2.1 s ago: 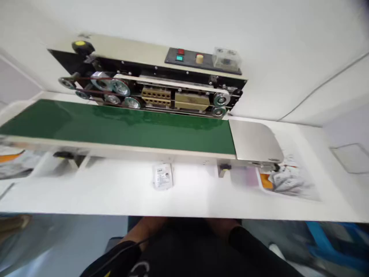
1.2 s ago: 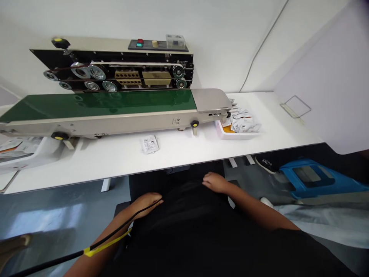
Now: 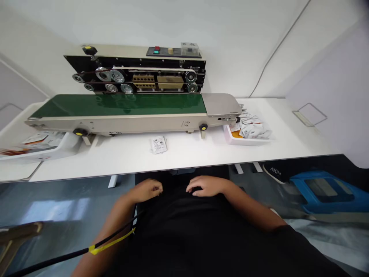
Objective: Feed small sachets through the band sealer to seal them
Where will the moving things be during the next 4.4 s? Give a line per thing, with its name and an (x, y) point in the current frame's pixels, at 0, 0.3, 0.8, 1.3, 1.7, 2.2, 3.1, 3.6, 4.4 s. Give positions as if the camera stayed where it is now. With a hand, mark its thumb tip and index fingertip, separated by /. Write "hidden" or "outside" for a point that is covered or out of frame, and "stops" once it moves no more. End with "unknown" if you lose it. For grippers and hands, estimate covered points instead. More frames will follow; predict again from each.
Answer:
small white printed sachet: (158, 145) (158, 145) (168, 154) (192, 141) (190, 140) (186, 148) (180, 149) (181, 149) (189, 140)
small white printed sachet: (159, 143) (160, 144) (167, 150) (182, 145) (182, 143) (182, 142) (184, 143) (182, 143) (179, 140)
left hand: (161, 190)/(160, 194) (153, 147)/(150, 153) (164, 139)/(159, 144) (176, 144)/(182, 143) (181, 144)/(181, 143) (177, 143)/(180, 144) (177, 146)/(178, 145) (175, 145)/(177, 145) (177, 140)/(179, 139)
right hand: (194, 192)/(187, 192) (168, 160)/(165, 152) (169, 173)/(165, 155) (192, 142)/(191, 140) (188, 142)/(189, 138) (176, 97)/(171, 78) (141, 50)/(152, 56) (138, 46)/(147, 46) (188, 145)/(187, 134)

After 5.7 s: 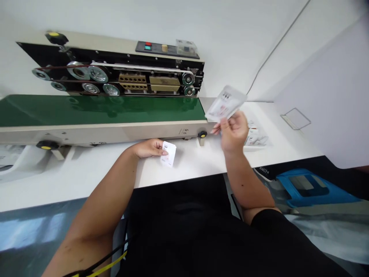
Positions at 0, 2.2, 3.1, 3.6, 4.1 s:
small white printed sachet: (225, 105) outside stops
small white printed sachet: (168, 153) (178, 151) (182, 149) (164, 83) (184, 89)
left hand: (168, 156)/(168, 156) (173, 153)/(169, 158) (177, 150)/(176, 152) (176, 154)/(178, 154) (176, 154)/(178, 154)
right hand: (220, 118)/(219, 113) (207, 167)/(213, 164) (190, 155)/(190, 157) (217, 99)/(218, 102) (206, 94)/(209, 92)

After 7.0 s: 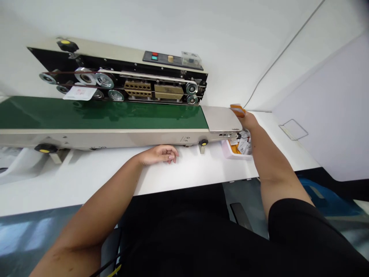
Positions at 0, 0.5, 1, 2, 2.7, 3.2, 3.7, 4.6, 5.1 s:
bunch of orange and white sachets: (238, 111) (265, 100) (223, 161) (168, 168) (172, 169) (172, 171) (168, 176) (160, 170) (160, 170)
small white printed sachet: hidden hidden hidden (172, 158) (178, 162) (178, 161) (181, 167) (178, 173) (178, 177)
left hand: (175, 157)/(177, 157) (175, 158)/(178, 158) (192, 185)/(191, 183) (162, 188)/(169, 164) (162, 173)/(168, 161) (163, 174)/(167, 163) (164, 177)/(168, 160) (165, 177)/(167, 177) (168, 181)/(168, 179)
right hand: (236, 118)/(237, 116) (259, 105)/(260, 101) (228, 170)/(214, 157) (179, 164)/(170, 157) (183, 165)/(176, 163) (185, 163)/(188, 160) (182, 166)/(181, 157) (179, 170)/(177, 164) (178, 173)/(177, 167)

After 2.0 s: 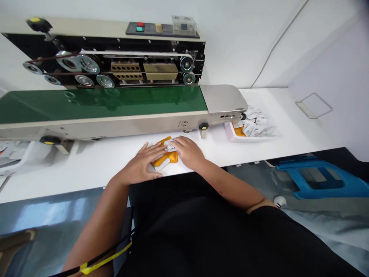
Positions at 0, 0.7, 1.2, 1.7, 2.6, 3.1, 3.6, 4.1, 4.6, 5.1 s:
bunch of orange and white sachets: (165, 155) (169, 154) (170, 156) (165, 161) (156, 155) stops
small white printed sachet: (171, 145) (176, 149) (176, 147) (179, 153) (177, 159) (177, 163) stops
left hand: (162, 173)/(168, 150) (162, 159)/(167, 148) (162, 160)/(166, 149) (163, 163)/(165, 146) (163, 163)/(166, 163) (166, 167)/(168, 165) (166, 167)/(165, 162) (163, 164)/(164, 163) (166, 164)/(163, 163) (166, 165)/(165, 164)
right hand: (178, 150)/(169, 144) (182, 151)/(175, 149) (184, 149)/(187, 145) (180, 152)/(179, 143) (177, 156)/(176, 150) (176, 159)/(176, 153) stops

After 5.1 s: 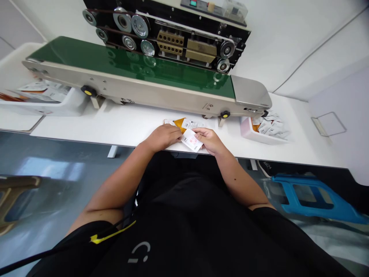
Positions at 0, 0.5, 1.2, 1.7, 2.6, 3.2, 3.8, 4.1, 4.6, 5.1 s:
small white printed sachet: (192, 140) (194, 137) (192, 138) (192, 138) (187, 142) (187, 135) (186, 145) (187, 140) (246, 61) (222, 59)
left hand: (182, 139)/(179, 139) (180, 137)/(183, 134) (175, 137)/(181, 134) (176, 138)/(182, 137) (173, 146)/(176, 145) (178, 137)/(181, 135) (176, 135)/(177, 134) (173, 133)/(173, 132) (172, 132)/(174, 125) (175, 133)/(176, 127)
right hand: (193, 135)/(191, 132) (196, 132)/(194, 130) (194, 137)/(191, 131) (195, 136)/(191, 132) (186, 142)/(174, 147) (194, 143)/(194, 136) (190, 144)/(182, 135) (191, 138)/(188, 139) (245, 74)/(250, 70) (223, 72)/(229, 66)

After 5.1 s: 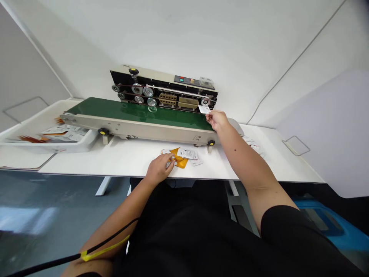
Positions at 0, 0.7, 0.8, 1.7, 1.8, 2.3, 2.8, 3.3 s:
small white printed sachet: (188, 154) (188, 154) (188, 154) (193, 155) (193, 155) (194, 148) (187, 153) (181, 159)
right hand: (207, 114)/(210, 111) (210, 111)/(212, 108) (210, 122)/(211, 116) (196, 155)/(188, 148) (197, 155)/(188, 148) (195, 151)/(195, 148) (189, 157)/(189, 153) (185, 165)/(182, 159)

